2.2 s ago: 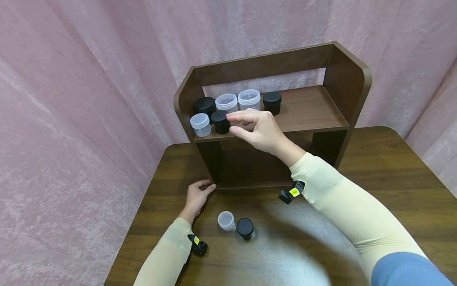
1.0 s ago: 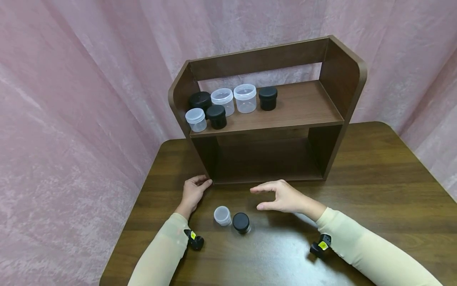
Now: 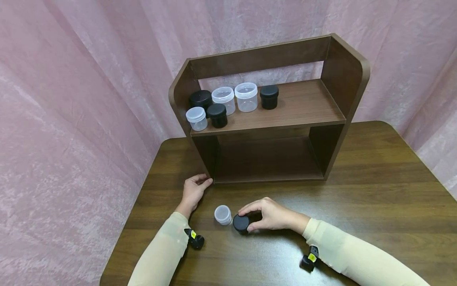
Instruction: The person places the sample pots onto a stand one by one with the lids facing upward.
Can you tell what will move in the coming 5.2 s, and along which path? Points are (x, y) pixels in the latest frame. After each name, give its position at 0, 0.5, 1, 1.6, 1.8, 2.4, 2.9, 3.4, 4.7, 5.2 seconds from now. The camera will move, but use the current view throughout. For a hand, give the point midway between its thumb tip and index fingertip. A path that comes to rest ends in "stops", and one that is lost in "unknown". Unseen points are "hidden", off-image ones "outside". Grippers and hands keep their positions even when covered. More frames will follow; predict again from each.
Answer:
small black lidded pot: (241, 223) (242, 223) (249, 217) (259, 211) (262, 209) (260, 208) (258, 208) (259, 209) (258, 199) (259, 188)
right hand: (241, 222) (241, 221) (248, 215) unknown

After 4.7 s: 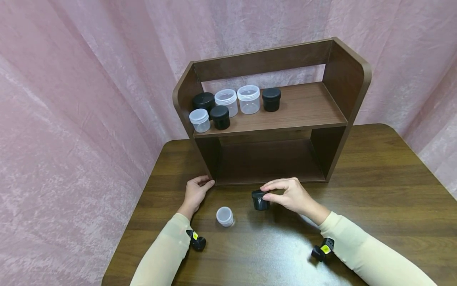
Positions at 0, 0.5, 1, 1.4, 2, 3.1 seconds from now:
small black lidded pot: (261, 200) (261, 189) (260, 178) (258, 168) (253, 147) (243, 117)
right hand: (261, 194) (262, 183) (262, 172) (261, 162) (255, 142) (241, 114)

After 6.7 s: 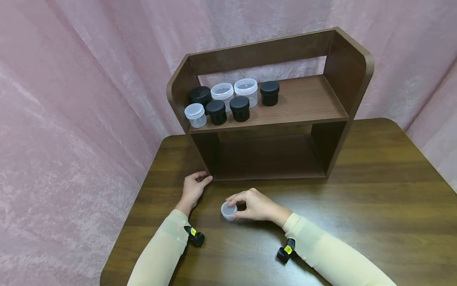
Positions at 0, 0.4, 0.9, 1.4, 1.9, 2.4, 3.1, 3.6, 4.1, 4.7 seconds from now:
small clear lidded pot: (229, 211) (244, 204) (248, 201) (253, 193) (253, 191) (253, 186) (264, 155) (270, 120) (267, 109) (263, 106)
right hand: (227, 212) (242, 204) (246, 201) (251, 194) (251, 192) (251, 185) (264, 153) (270, 119) (268, 108) (262, 105)

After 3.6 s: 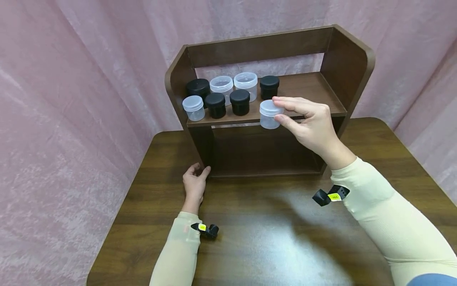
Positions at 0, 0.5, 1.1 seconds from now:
small clear lidded pot: (271, 114) (268, 104) (263, 101)
right hand: (273, 112) (270, 102) (263, 100)

